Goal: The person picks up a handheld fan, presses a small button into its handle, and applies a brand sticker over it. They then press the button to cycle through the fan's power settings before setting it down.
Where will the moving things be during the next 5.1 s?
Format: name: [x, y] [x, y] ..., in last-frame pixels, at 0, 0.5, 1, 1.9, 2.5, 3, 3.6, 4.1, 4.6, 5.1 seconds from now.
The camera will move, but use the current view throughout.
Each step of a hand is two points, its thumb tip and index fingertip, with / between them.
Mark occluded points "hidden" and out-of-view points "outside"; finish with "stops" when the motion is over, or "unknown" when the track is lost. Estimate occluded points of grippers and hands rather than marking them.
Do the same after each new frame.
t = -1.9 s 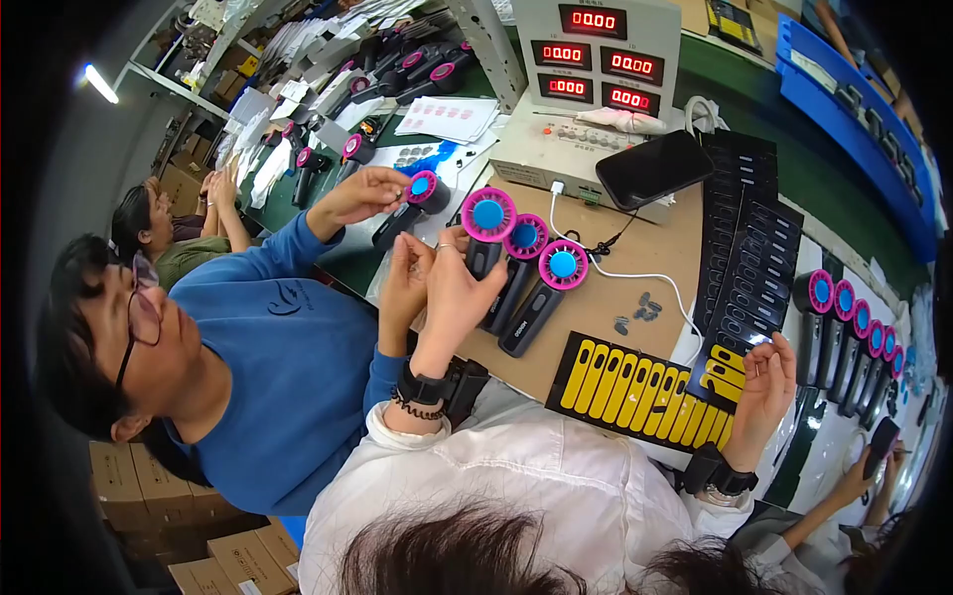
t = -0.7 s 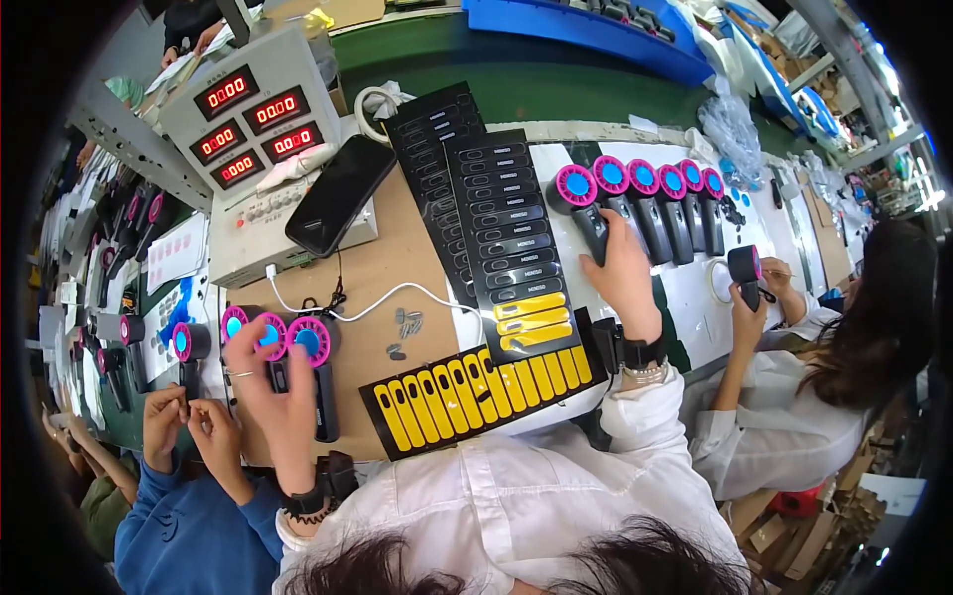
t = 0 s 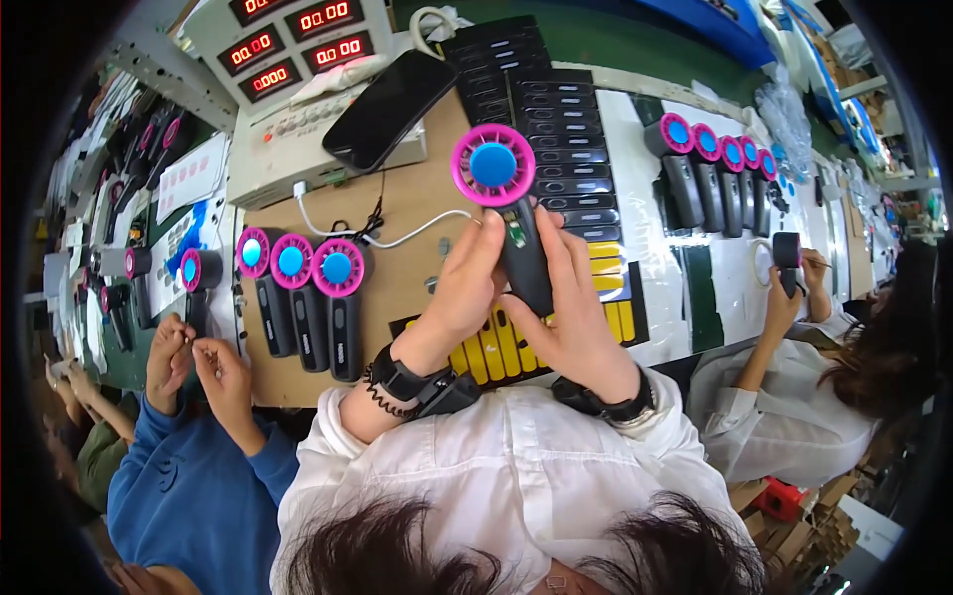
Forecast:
black handheld fan with pink head: [509, 217] [442, 194] [502, 213] [500, 237] [500, 228] [511, 225] [536, 227] stops
small gray oval button: hidden [495, 225] [516, 236] [571, 267] [559, 261] [573, 259] [547, 242] [547, 238] [545, 239] [541, 253]
left hand: [497, 218]/[521, 200] [409, 177]/[459, 190] [466, 192]/[527, 216] [467, 225]/[528, 223] [546, 265]/[527, 223] [563, 261]/[533, 217] [535, 293]/[544, 204] [535, 293]/[556, 207] [528, 288]/[547, 205] [527, 293]/[555, 212]
right hand: [524, 283]/[539, 217] [525, 256]/[511, 239] [557, 271]/[554, 259] [587, 267]/[572, 250] [573, 259]/[560, 241] [585, 257]/[575, 239] [556, 244]/[554, 238] [563, 240]/[557, 226] [582, 252]/[561, 228] [564, 246]/[588, 143]

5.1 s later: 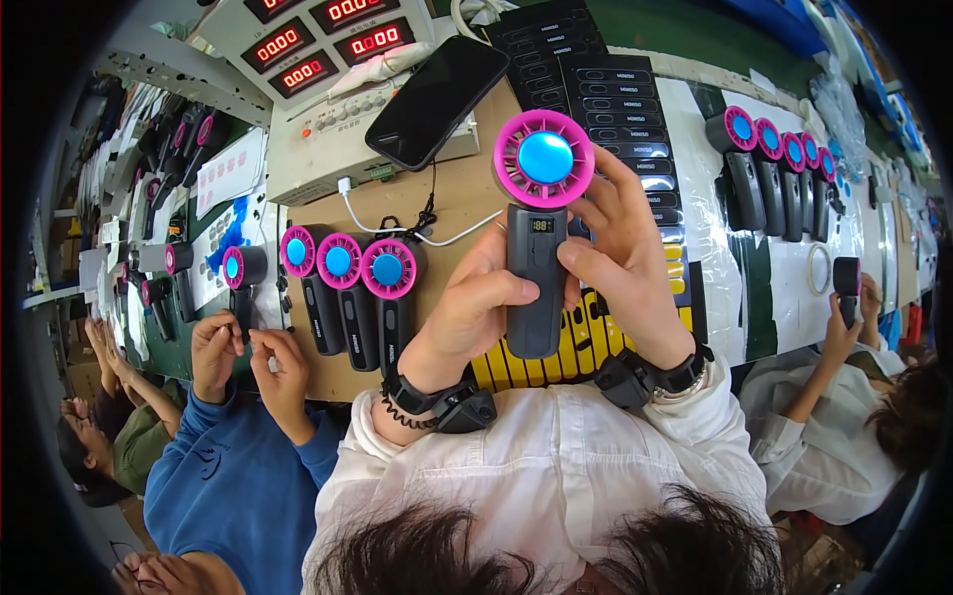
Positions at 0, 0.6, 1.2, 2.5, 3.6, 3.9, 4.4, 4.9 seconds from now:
black handheld fan with pink head: [539, 226] [542, 232] [542, 239] [546, 247] [522, 219] [536, 219] stops
small gray oval button: [542, 253] [544, 259] hidden [544, 273] [520, 235] hidden hidden hidden
black MINISO brand sticker: hidden hidden hidden hidden [634, 228] [634, 224] [607, 234] [601, 237]
black and yellow sticker sheet: [628, 156] [628, 156] [628, 156] [628, 156] [628, 156] [645, 168] [610, 172] [610, 172]
left hand: [528, 293]/[557, 212] [532, 284]/[552, 211] [531, 247]/[536, 201] [539, 272]/[540, 228] [507, 217]/[533, 220] [530, 216]/[551, 218] [539, 231]/[564, 230] [545, 234]/[563, 226]
right hand: [566, 246]/[589, 143] [563, 254]/[577, 141] [563, 247]/[574, 144] [560, 264]/[571, 165] [676, 230]/[684, 190] [675, 220]/[687, 179] [632, 241]/[629, 208] [608, 252]/[601, 233]

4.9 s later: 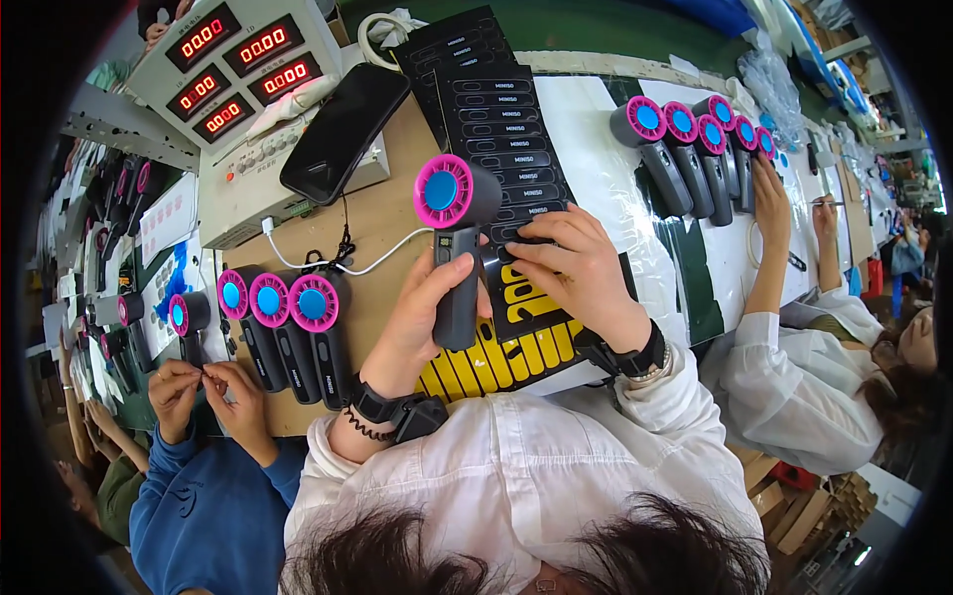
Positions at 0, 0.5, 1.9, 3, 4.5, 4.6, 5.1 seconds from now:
black handheld fan with pink head: [454, 247] [460, 248] [471, 217] [450, 216] [402, 222] stops
small gray oval button: hidden hidden [475, 236] [455, 234] [426, 238] stops
black MINISO brand sticker: [521, 250] [522, 248] [525, 238] [526, 234] [436, 247] stops
left hand: [461, 254]/[482, 243] [472, 263]/[484, 244] [523, 245]/[489, 209] [418, 214]/[463, 203] [355, 238]/[426, 188] [354, 238]/[425, 189] [363, 234]/[424, 180]
right hand: [530, 263]/[520, 247] [531, 256]/[521, 246] [546, 244]/[541, 235] [556, 267]/[554, 242] [469, 275]/[457, 252] stops

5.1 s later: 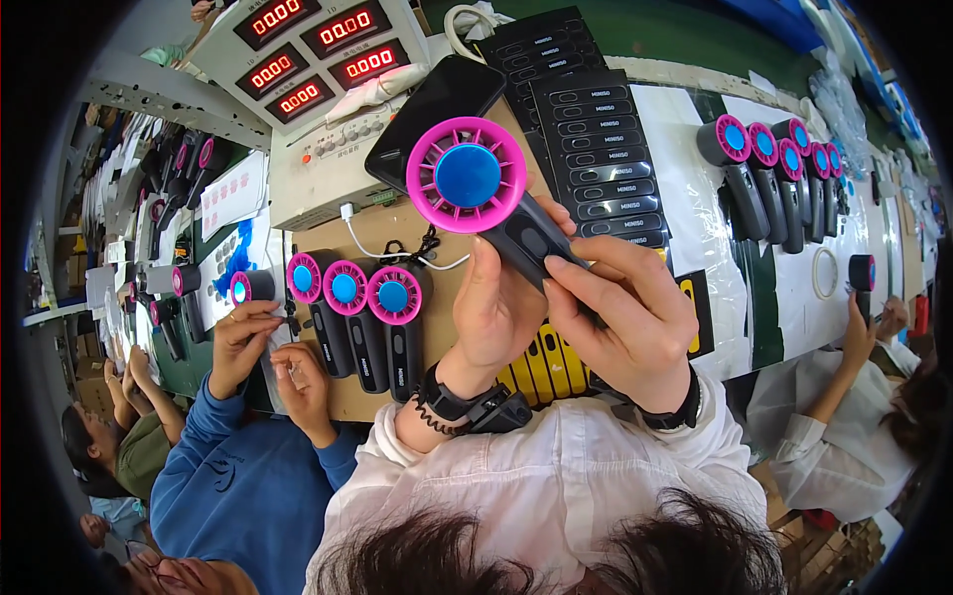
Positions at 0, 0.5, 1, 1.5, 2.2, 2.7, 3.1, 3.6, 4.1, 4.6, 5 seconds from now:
black handheld fan with pink head: [508, 226] [512, 224] [498, 229] [487, 229] [495, 216] [497, 221] [492, 222] [477, 223] [499, 212] stops
small gray oval button: [533, 242] [534, 239] hidden hidden [512, 230] [515, 241] [509, 242] [510, 235] [510, 229] [513, 229] hidden
black MINISO brand sticker: [542, 253] [543, 250] [526, 250] [524, 254] [528, 248] [528, 257] [525, 259] [512, 260] [524, 251] stops
left hand: [467, 235]/[528, 185] [477, 230]/[532, 183] [485, 232]/[510, 184] [481, 217]/[511, 189] [520, 230]/[518, 185] [539, 258]/[523, 180] [538, 250]/[519, 181] [510, 228]/[508, 187] [523, 237]/[519, 184] [529, 238]/[525, 187] [519, 225]/[522, 185]
right hand: [567, 284]/[565, 262] [564, 280]/[561, 255] [542, 288]/[539, 264] [539, 303]/[535, 275] [558, 304]/[552, 269] [557, 311]/[559, 281] [548, 309]/[552, 282] [532, 311]/[529, 289] [544, 304]/[544, 277] [544, 304]/[542, 276] [539, 310]/[539, 276]

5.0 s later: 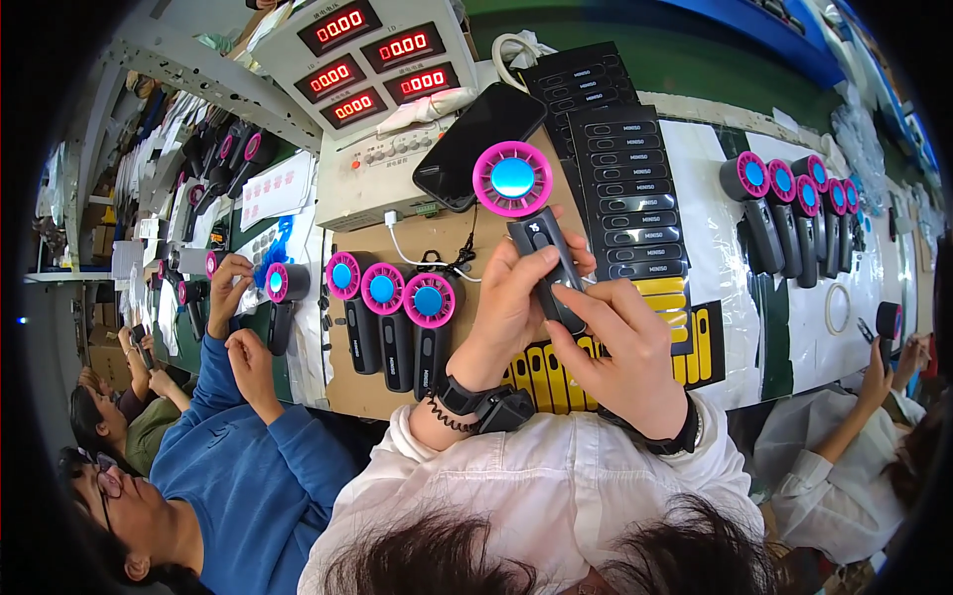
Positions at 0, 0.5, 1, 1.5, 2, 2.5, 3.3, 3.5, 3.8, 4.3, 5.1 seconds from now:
black handheld fan with pink head: [533, 229] [532, 230] [541, 232] [557, 236] [560, 242] [562, 242] [571, 252] [573, 257] [576, 261] stops
small gray oval button: hidden hidden hidden [561, 250] [562, 259] [567, 259] [574, 275] [574, 280] [578, 285] [580, 283] [584, 278]
black MINISO brand sticker: [552, 269] [551, 271] [556, 272] [567, 277] [567, 287] [570, 286] [574, 298] [574, 301] [577, 304] stops
left hand: [551, 244]/[556, 208] [545, 236]/[555, 210] [556, 253]/[564, 216] [550, 262]/[580, 217] [569, 294]/[585, 220] [575, 314]/[590, 220] [577, 331]/[600, 235] [579, 331]/[598, 239] [583, 332]/[593, 237] [594, 315]/[603, 244] [593, 283]/[606, 257]
right hand: [564, 323]/[566, 291] [561, 326]/[563, 297] [565, 333]/[573, 306] [574, 351]/[585, 312] [567, 369]/[611, 293] [569, 364]/[611, 267] [589, 322]/[624, 213] [586, 314]/[615, 211] [589, 295]/[615, 208] [601, 261]/[620, 195] [603, 273]/[627, 206]

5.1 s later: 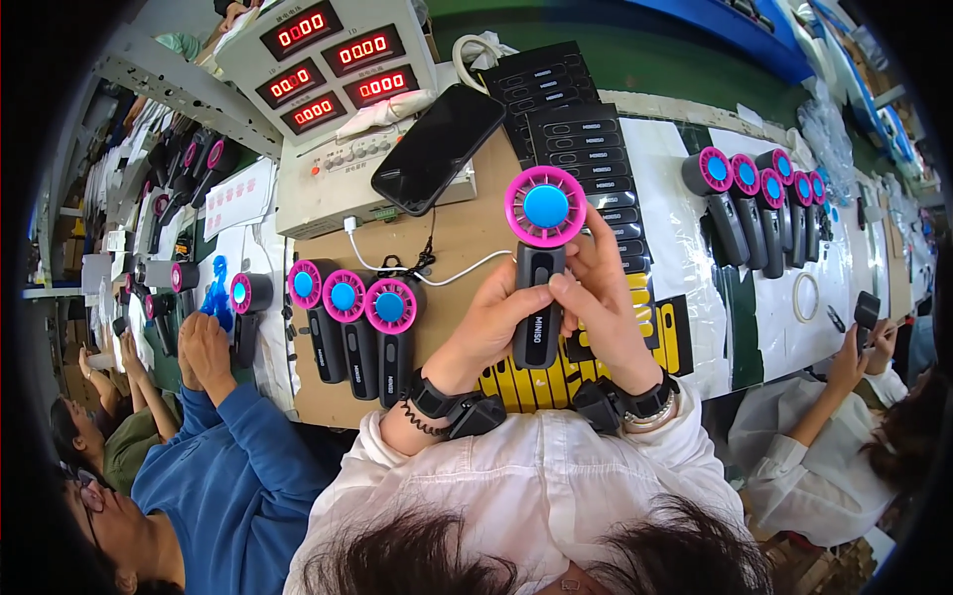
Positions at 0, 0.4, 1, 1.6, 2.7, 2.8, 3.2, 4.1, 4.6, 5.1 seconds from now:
black handheld fan with pink head: [541, 260] [541, 262] [542, 261] [547, 259] [450, 293] [447, 295] [460, 293] [455, 292] [443, 293] [443, 293]
black handheld fan with pink head: [719, 201] [719, 201] [719, 201] [719, 201] [719, 201] [719, 201] [705, 207] [628, 258] [535, 271] [432, 283]
black MINISO brand sticker: [539, 305] [538, 306] [540, 305] [546, 304] [456, 324] [450, 317] [460, 311] [457, 310] [440, 320] [440, 320]
left hand: [550, 281]/[564, 254] [551, 287]/[558, 261] [550, 284]/[558, 262] [555, 302]/[559, 257] [481, 305]/[457, 268] [475, 307]/[443, 265] [478, 309]/[434, 253] [470, 305]/[423, 245] [558, 294]/[543, 232] [489, 259]/[496, 230]
right hand: [561, 271]/[584, 203] [567, 280]/[580, 204] [565, 281]/[576, 205] [552, 267]/[571, 203] [658, 309]/[669, 271] [664, 302]/[676, 266] [696, 235]/[711, 199] [643, 290]/[658, 231] [564, 305]/[579, 233] [548, 275]/[535, 264]

